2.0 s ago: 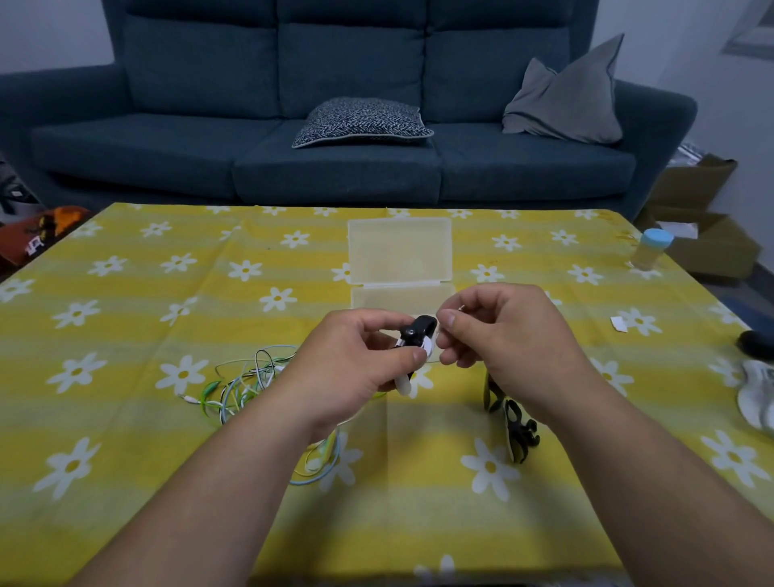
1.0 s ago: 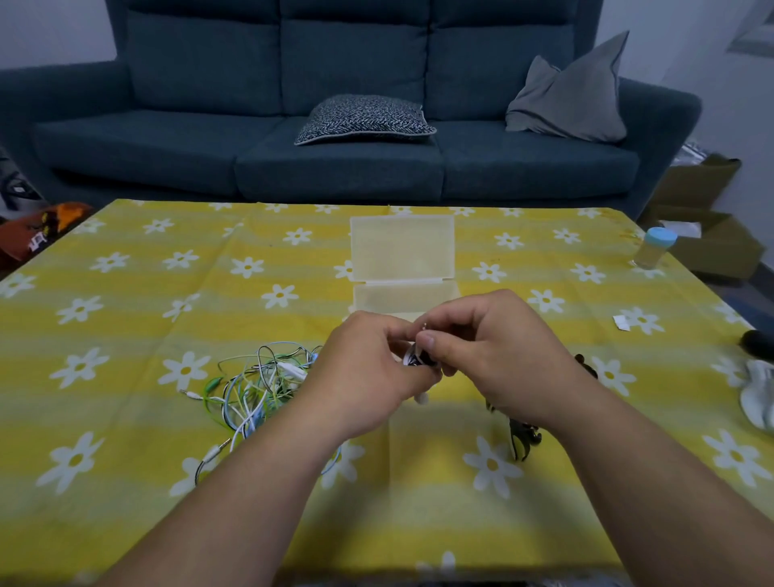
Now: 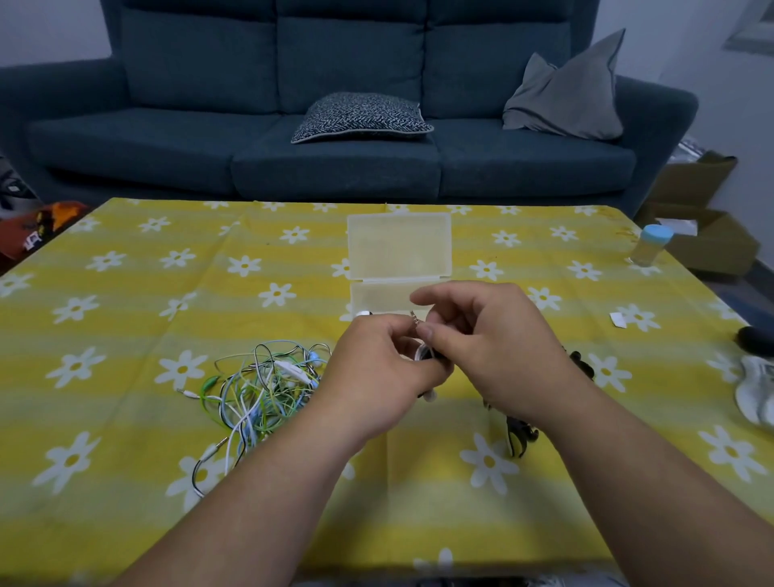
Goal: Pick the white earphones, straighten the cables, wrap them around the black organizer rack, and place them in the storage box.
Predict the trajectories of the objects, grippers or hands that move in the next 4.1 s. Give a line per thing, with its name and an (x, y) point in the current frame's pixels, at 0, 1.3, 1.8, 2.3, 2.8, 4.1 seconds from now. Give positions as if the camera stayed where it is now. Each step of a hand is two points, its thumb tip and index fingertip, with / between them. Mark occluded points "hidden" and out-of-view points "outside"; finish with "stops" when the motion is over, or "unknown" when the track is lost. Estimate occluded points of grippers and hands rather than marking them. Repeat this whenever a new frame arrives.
black cable organizer rack: (424, 353) (402, 311) (413, 317) (415, 325) (418, 336) (391, 294)
white earphones: (422, 352) (397, 319) (412, 323) (415, 331) (418, 341) (382, 293)
left hand: (449, 360)/(451, 352) (431, 331)/(423, 314) (410, 323)/(426, 306) (411, 329)/(427, 316) (409, 343)/(425, 325) (319, 293)/(321, 292)
right hand: (421, 327)/(409, 303) (421, 318)/(413, 314) (426, 317)/(422, 314) (430, 327)/(423, 324) (427, 341)/(429, 335) (387, 297)/(393, 289)

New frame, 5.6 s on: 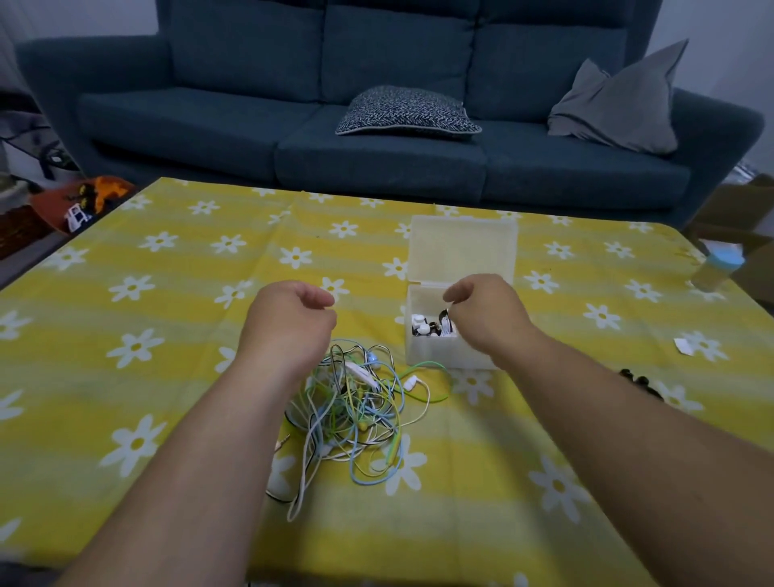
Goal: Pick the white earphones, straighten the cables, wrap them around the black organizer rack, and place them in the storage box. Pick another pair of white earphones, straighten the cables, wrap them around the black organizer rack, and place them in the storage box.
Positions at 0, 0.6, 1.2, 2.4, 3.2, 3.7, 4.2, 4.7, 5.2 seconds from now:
white earphones with inline remote: (339, 405) (327, 415) (334, 431) (449, 269) (448, 271) (497, 320) (591, 393) (466, 512) (490, 424)
tangled bunch of colored earphones: (351, 405) (344, 415) (350, 418) (424, 426) (424, 426) (424, 426) (392, 431) (398, 439) (374, 399)
left hand: (326, 311)/(335, 302) (348, 325)/(352, 334) (343, 406)/(319, 410) (360, 265)/(360, 305) (276, 222)/(278, 254) (364, 260)/(337, 305) (421, 351)/(418, 368) (463, 320)/(468, 332) (479, 325)/(510, 302)
right hand: (461, 311)/(441, 300) (373, 376)/(358, 351) (393, 363)/(361, 332) (540, 251)/(494, 291) (593, 266)/(587, 287) (650, 235)/(547, 273) (727, 200)/(745, 188) (574, 347)/(526, 324) (498, 368)/(482, 355)

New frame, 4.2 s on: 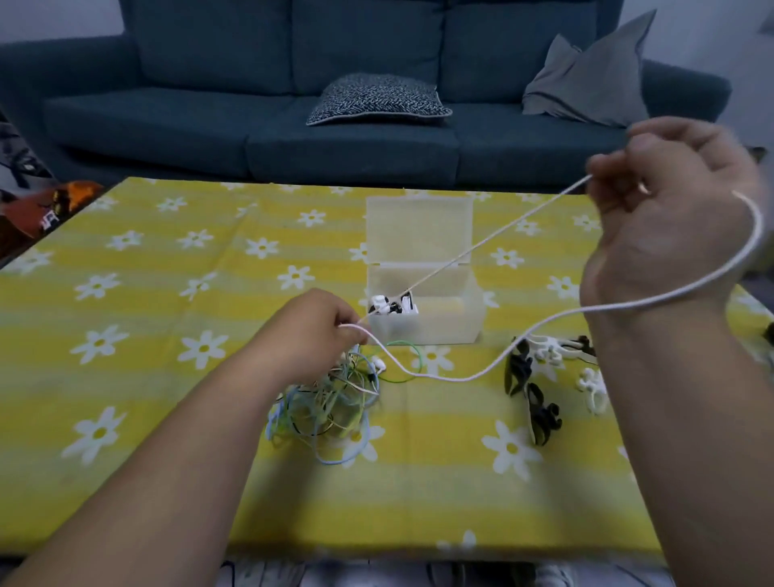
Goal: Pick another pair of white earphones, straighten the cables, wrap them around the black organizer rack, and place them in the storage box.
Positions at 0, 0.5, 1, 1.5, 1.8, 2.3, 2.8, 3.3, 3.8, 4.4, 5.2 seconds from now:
white earphones with inline remote: (508, 349) (393, 468) (416, 385) (501, 401) (524, 394) (556, 253) (478, 385) (478, 361) (466, 380) (469, 380) (475, 378)
tangled bunch of colored earphones: (327, 399) (326, 404) (315, 372) (315, 372) (315, 372) (349, 370) (368, 380) (366, 360) (351, 390) (354, 405) (361, 409)
left hand: (368, 325)/(366, 343) (395, 290)/(403, 301) (414, 295)/(439, 269) (420, 337)/(476, 281) (432, 328)/(459, 321) (361, 288)/(348, 321) (411, 303)/(404, 327) (359, 320)/(346, 335) (367, 273)/(359, 306) (371, 304)/(383, 308) (401, 336)/(399, 331)
right hand: (617, 151)/(628, 137) (510, 311)/(465, 292) (427, 333)/(416, 323) (506, 346)/(509, 363) (494, 296)/(495, 310) (656, 252)/(687, 263) (397, 330)/(390, 319) (469, 230)/(493, 247) (407, 299)/(428, 308) (430, 285)/(447, 293) (451, 276)/(466, 281)

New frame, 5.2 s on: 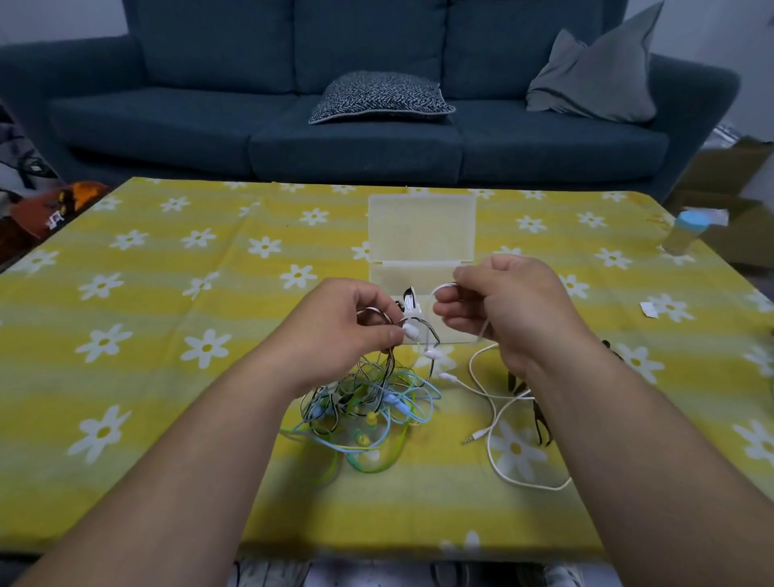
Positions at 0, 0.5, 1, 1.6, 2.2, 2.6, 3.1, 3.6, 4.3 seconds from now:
white earphones with inline remote: (478, 378) (477, 387) (478, 390) (480, 384) (485, 372) (496, 391) (524, 365) (537, 399) (522, 407)
tangled bunch of colored earphones: (363, 409) (359, 411) (361, 416) (372, 422) (366, 418) (389, 439) stops
left hand: (403, 335)/(401, 330) (382, 319)/(399, 316) (380, 320)/(387, 302) (374, 319)/(376, 315) (343, 316)/(346, 321) (403, 301)/(384, 266) (439, 304)/(435, 329) (488, 366)/(490, 394) (500, 406)/(485, 420)
right hand: (454, 274)/(468, 279) (457, 320)/(469, 325) (440, 335)/(458, 343) (423, 291)/(445, 309) (475, 232)/(501, 262) (444, 286)/(477, 313) (534, 340)/(572, 343) (601, 376)/(604, 383) (534, 418)/(556, 415)

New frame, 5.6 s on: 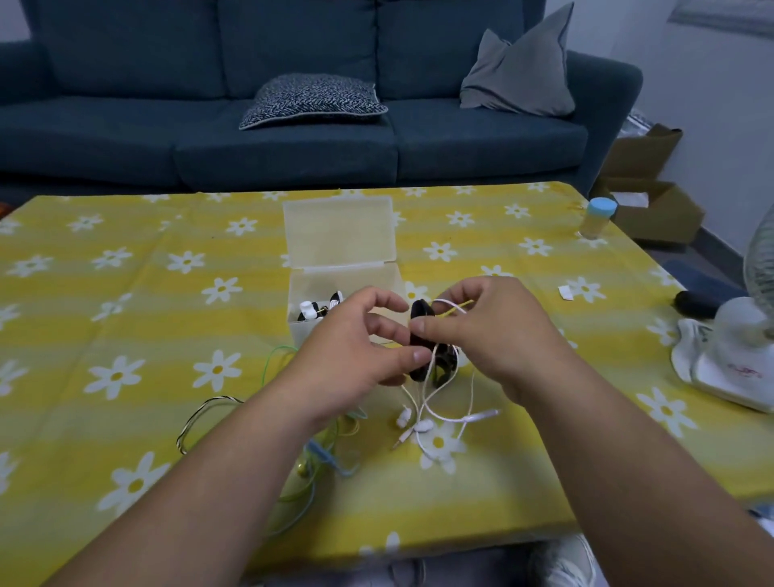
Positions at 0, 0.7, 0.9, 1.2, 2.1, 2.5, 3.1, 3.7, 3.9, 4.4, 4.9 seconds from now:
white earphones with inline remote: (435, 399) (444, 396) (447, 398) (446, 399) (433, 401) (433, 395) (436, 384) (437, 369) (441, 364) (445, 363) (451, 364)
black cable organizer rack: (422, 340) (409, 329) (406, 313) (401, 302) (380, 306) (401, 320) (406, 311) (407, 344) (409, 356) (417, 364) (414, 343)
left hand: (429, 354)/(410, 312) (410, 330)/(411, 314) (400, 311)/(407, 297) (396, 309)/(403, 290) (379, 314)/(368, 285) (391, 318)/(379, 280) (408, 318)/(400, 293) (400, 354)/(411, 334) (399, 361)/(418, 333) (414, 372)/(423, 349) (401, 353)/(418, 328)
right hand: (405, 325)/(434, 315) (457, 302)/(450, 315) (449, 325)/(441, 333) (406, 333)/(415, 329) (409, 322)/(400, 327) (415, 302)/(410, 299) (423, 293)/(420, 286) (458, 240)/(456, 232) (479, 226)/(478, 214) (508, 222)/(508, 208) (505, 258)/(500, 247)

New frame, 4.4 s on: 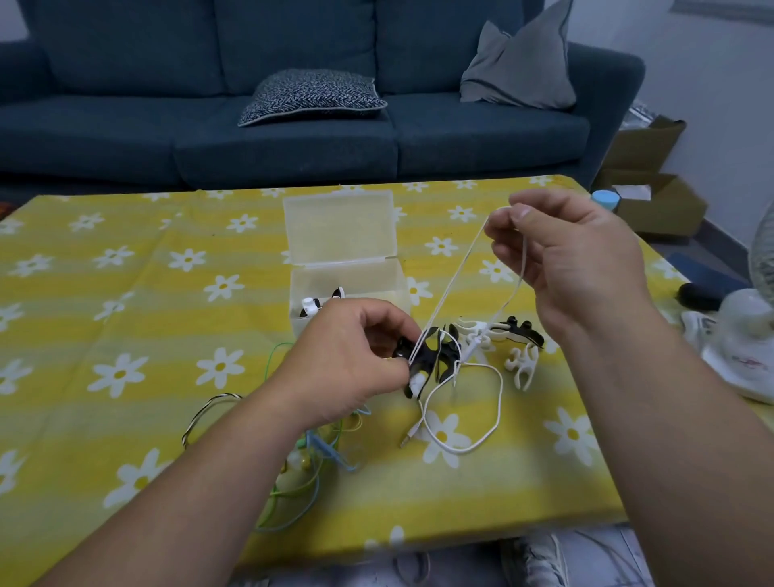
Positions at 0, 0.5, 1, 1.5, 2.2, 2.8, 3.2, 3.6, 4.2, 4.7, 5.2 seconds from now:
white earphones with inline remote: (447, 357) (454, 359) (445, 373) (444, 383) (442, 379) (447, 373) (450, 371) (441, 374) (424, 384) (427, 384) (444, 367)
black cable organizer rack: (420, 358) (417, 337) (404, 309) (393, 300) (406, 292) (425, 304) (429, 311) (414, 295) (360, 270) (368, 272) (415, 311)
left hand: (416, 366)/(426, 344) (403, 348)/(420, 322) (400, 318)/(404, 296) (388, 310)/(407, 284) (394, 301)/(406, 262) (414, 323)/(430, 284) (417, 328)/(434, 289) (406, 314)/(416, 272) (352, 289)/(354, 250) (361, 291)/(366, 255) (397, 326)/(419, 296)
right hand: (510, 215)/(510, 200) (507, 251)/(502, 240) (418, 248)/(411, 249) (405, 284)/(425, 316) (429, 261)/(431, 289) (448, 249)/(448, 272) (441, 250)/(465, 287) (435, 259)/(436, 285) (380, 307)/(377, 343) (387, 297)/(384, 332) (437, 249)/(445, 267)

